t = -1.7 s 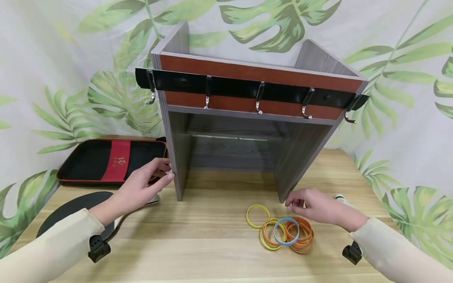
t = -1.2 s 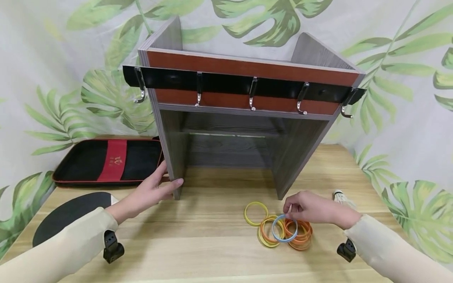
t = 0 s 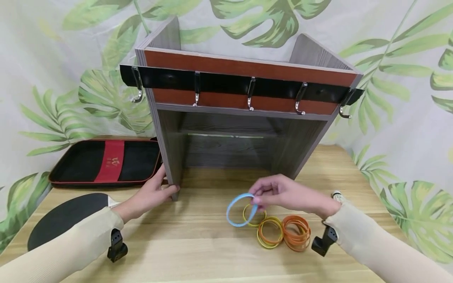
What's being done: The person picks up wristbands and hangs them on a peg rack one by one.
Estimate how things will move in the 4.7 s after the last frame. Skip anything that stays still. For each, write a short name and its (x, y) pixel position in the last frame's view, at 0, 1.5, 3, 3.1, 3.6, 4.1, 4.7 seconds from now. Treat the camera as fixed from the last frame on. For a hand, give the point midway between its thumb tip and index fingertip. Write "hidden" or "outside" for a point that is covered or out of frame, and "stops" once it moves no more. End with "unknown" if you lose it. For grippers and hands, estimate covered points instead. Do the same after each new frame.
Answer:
blue wristband: (242, 210) (143, 113) stops
yellow wristband: (255, 215) (255, 215) (255, 215) (255, 215) (254, 214) (254, 214) (241, 207)
right hand: (243, 200) (158, 129) (227, 181) (233, 186) (247, 202) (249, 203) (240, 198)

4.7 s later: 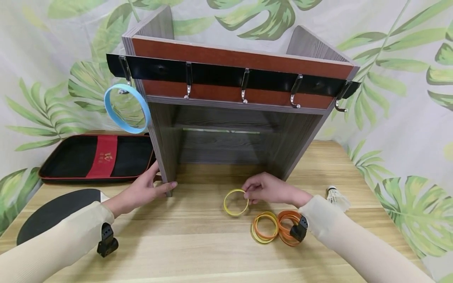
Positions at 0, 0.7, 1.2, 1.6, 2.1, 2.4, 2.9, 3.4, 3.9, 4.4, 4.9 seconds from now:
yellow wristband: (236, 203) (197, 146) (190, 108) (191, 115) stops
orange wristband: hidden hidden hidden hidden hidden hidden (291, 224) (291, 223) (293, 222) (288, 214) (253, 177)
right hand: (236, 194) (205, 152) (199, 124) (197, 131) (213, 149) (238, 176) (285, 199) (289, 216) (289, 214) (284, 202) (257, 172)

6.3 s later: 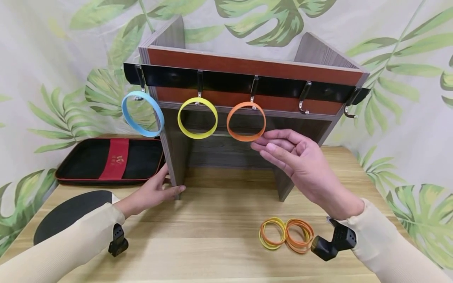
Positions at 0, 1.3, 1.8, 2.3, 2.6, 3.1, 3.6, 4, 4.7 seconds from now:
orange wristband: (299, 234) (299, 234) (299, 234) (300, 233) (300, 234) (300, 234) (301, 234) (306, 220) (300, 152)
right hand: (257, 142) (296, 223) (299, 226) (302, 224) (299, 223) (294, 228) (300, 227) (307, 210) (308, 154)

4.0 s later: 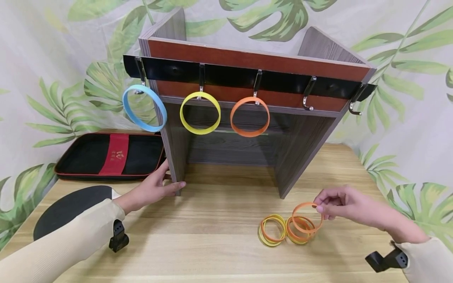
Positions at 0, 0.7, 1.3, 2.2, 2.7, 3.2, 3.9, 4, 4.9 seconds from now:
orange wristband: (307, 218) (302, 150) (305, 122) (298, 122) stops
orange wristband: (301, 228) (301, 228) (301, 228) (301, 228) (302, 229) (302, 228) (301, 224) (301, 223) (310, 191)
right hand: (309, 208) (311, 152) (312, 134) (301, 183) (298, 221) (298, 221) (301, 219) (300, 219) (316, 187)

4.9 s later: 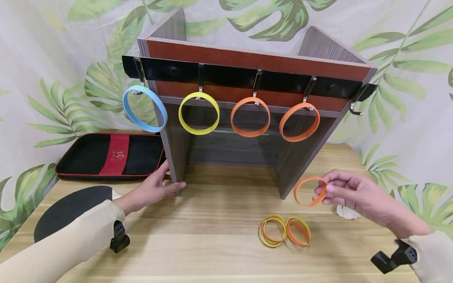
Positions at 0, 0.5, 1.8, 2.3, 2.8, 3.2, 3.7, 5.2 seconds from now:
orange wristband: (311, 192) (351, 138) (343, 126) stops
orange wristband: (298, 233) (298, 233) (298, 233) (298, 233) (299, 233) (298, 231) (298, 231) (211, 208)
right hand: (316, 187) (355, 140) (319, 160) (289, 210) (287, 223) (288, 221) (284, 223) (217, 198)

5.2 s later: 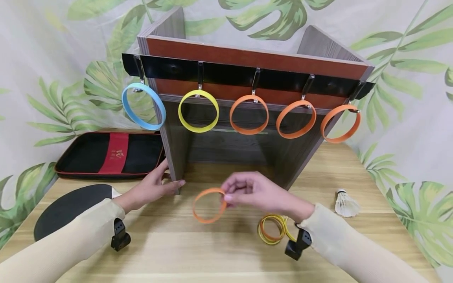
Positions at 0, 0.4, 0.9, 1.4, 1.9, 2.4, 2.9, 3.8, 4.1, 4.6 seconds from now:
orange wristband: (210, 206) (157, 165) (142, 110) (129, 115) (144, 106) stops
right hand: (216, 196) (175, 163) (159, 123) (150, 126) (155, 121) (159, 135) (193, 182) (255, 214) (253, 218) (257, 217)

